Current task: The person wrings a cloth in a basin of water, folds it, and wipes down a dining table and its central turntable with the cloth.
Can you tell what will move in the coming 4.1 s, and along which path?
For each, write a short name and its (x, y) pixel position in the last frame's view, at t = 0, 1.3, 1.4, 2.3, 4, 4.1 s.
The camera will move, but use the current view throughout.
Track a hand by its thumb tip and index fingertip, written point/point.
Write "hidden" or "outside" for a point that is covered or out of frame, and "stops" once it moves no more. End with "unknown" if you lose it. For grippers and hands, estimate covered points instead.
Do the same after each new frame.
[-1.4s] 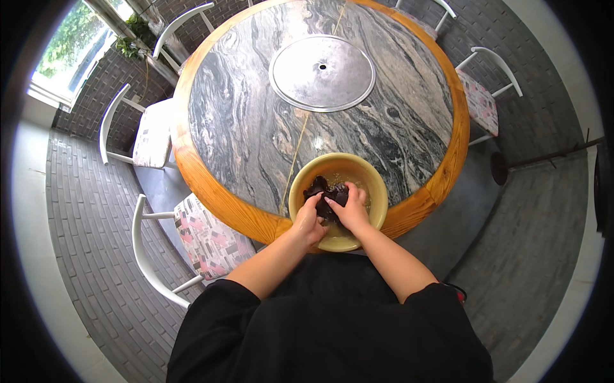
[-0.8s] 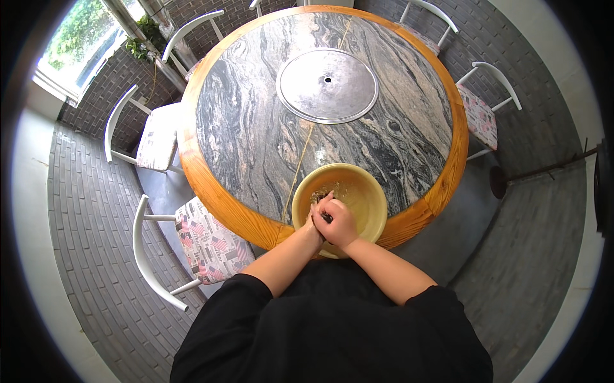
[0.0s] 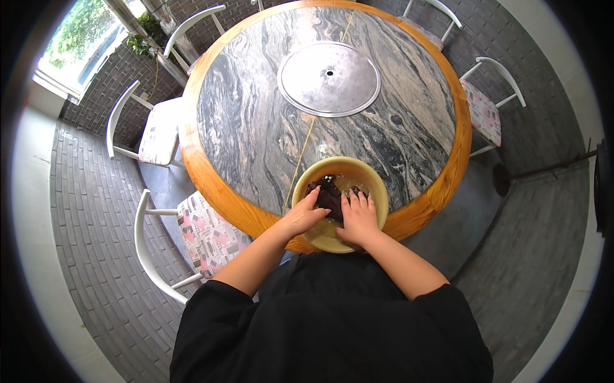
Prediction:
dark brown cloth: (331, 200) (326, 191) (325, 197) (322, 200) (341, 209) (342, 209)
left hand: (326, 207)/(317, 184) (334, 198)/(334, 174) (331, 200)/(325, 170) (340, 192)/(336, 196) (343, 173)/(342, 199) (342, 173)/(341, 199)
right hand: (341, 224)/(345, 196) (319, 212)/(333, 172) (315, 216)/(326, 180) (311, 205)/(308, 199) (325, 214)/(331, 187) (326, 214)/(331, 187)

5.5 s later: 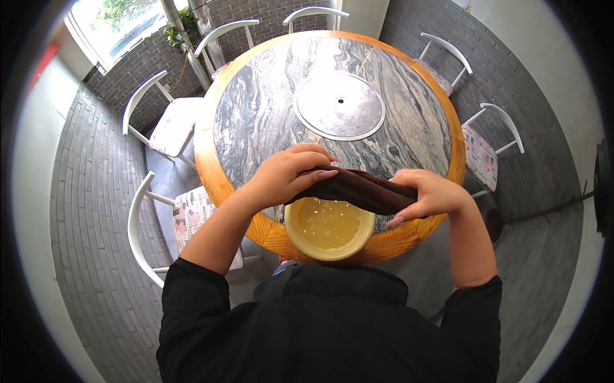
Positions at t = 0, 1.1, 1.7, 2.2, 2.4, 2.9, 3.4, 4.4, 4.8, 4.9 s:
dark brown cloth: (353, 190) (339, 152) (303, 137) (296, 144) (299, 158) (307, 178) (274, 199) (323, 236) (306, 210) (296, 206)
left hand: (331, 176)/(331, 166) (294, 92)/(297, 85) (243, 111)/(237, 103) (252, 140)/(236, 106) (255, 156)/(257, 128) (268, 178)/(269, 166) (233, 186)/(236, 154) (309, 216)/(302, 204) (292, 191)/(289, 184) (285, 187)/(279, 178)
right hand: (394, 214)/(387, 193) (436, 170)/(404, 160) (387, 151)/(390, 130) (350, 137)/(353, 131) (350, 147)/(338, 138) (327, 148)/(315, 135) (321, 191)/(318, 178) (293, 221)/(298, 202) (325, 197)/(303, 186) (339, 190)/(300, 179)

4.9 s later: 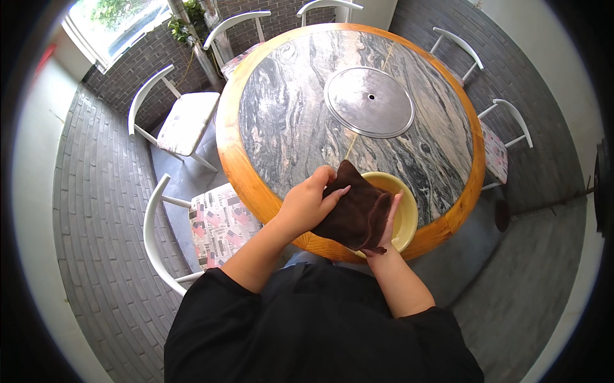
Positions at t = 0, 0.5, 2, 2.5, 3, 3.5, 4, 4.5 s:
dark brown cloth: (354, 209) (356, 199) (429, 218) (409, 198) (380, 155) (339, 232) (347, 224) (366, 149)
yellow plastic basin: (378, 214) (378, 214) (368, 218) (352, 210) (295, 199) (279, 191) (283, 188) (284, 186)
left hand: (343, 190)/(334, 180) (342, 185)/(353, 169) (353, 248)/(345, 240) (333, 246)/(329, 236) (280, 241)/(278, 231) (266, 231)/(266, 223) (266, 224)/(266, 220) (288, 264)/(286, 261)
right hand: (397, 191)/(354, 181) (388, 196)/(372, 183) (417, 234)/(417, 214) (389, 210)/(389, 192) (357, 161)/(360, 146) (321, 252)/(316, 235) (330, 241)/(326, 224) (346, 158)/(346, 140)

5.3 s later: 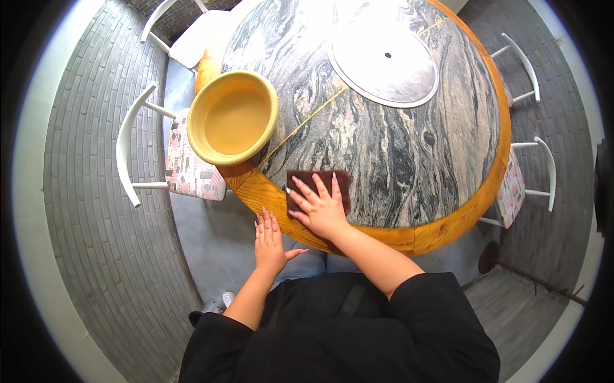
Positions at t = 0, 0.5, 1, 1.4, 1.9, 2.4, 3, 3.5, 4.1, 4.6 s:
dark brown cloth: (318, 194) (325, 223) (373, 140) (382, 127) (380, 213) (386, 236) (410, 169) (404, 120) (417, 176) (423, 227)
left hand: (302, 252)/(271, 215) (305, 268)/(285, 224) (327, 264)/(293, 229) (324, 260)/(292, 228) (328, 254)/(294, 221) (326, 256)/(299, 221) (375, 262)/(366, 229) (384, 264)/(366, 232) (377, 260)/(368, 225) (374, 261)/(366, 226)
right hand: (293, 213)/(292, 192) (304, 242)/(301, 220) (354, 146)/(354, 126) (357, 137)/(357, 117) (359, 233)/(358, 211) (365, 259)/(366, 232) (399, 188)/(392, 161) (390, 135)/(383, 111) (403, 198)/(396, 173) (411, 249)/(405, 230)

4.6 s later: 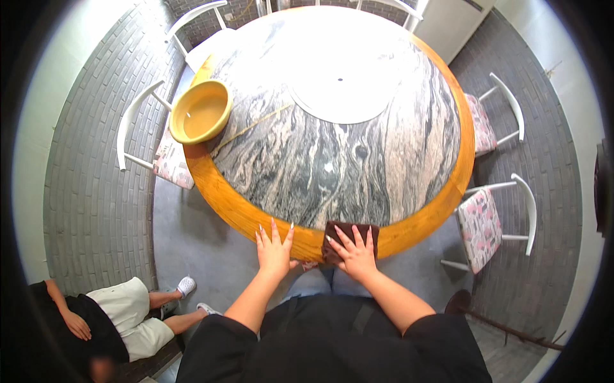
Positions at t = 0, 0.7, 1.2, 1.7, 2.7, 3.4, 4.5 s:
dark brown cloth: (351, 242) (372, 196) (366, 143) (366, 140) (345, 177) (264, 205) (247, 152)
left hand: (295, 266)/(290, 228) (350, 270)/(331, 234) (358, 275)/(339, 242) (355, 272)/(340, 240) (340, 276)/(304, 247) (309, 288)/(297, 255) (300, 280)/(287, 248)
right hand: (337, 263)/(330, 241) (358, 215)/(351, 194) (355, 160)/(346, 140) (357, 158)/(344, 138) (339, 197)/(324, 181) (261, 228)/(244, 211) (233, 162)/(232, 145)

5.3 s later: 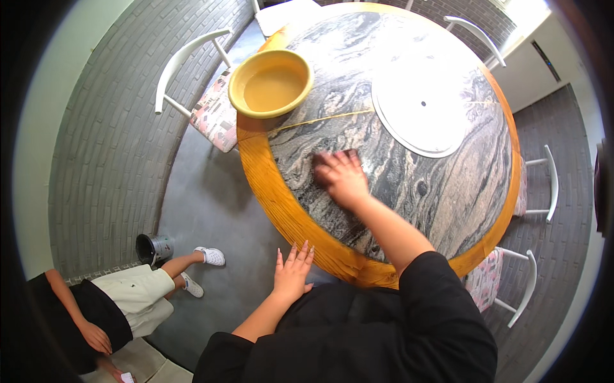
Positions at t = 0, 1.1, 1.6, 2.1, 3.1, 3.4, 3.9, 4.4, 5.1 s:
dark brown cloth: (336, 168) (353, 189) (394, 227) (428, 261) (447, 163) (447, 164) (448, 189) (443, 225) (445, 233)
left hand: (312, 286)/(312, 250) (323, 296)/(330, 269) (344, 306)/(350, 279) (381, 306)/(388, 279) (386, 307)/(400, 283) (386, 306)/(399, 283) (386, 305)/(398, 282) (382, 305)/(396, 283) (375, 311)/(388, 292)
right hand: (328, 183)/(318, 166) (346, 206)/(337, 187) unknown

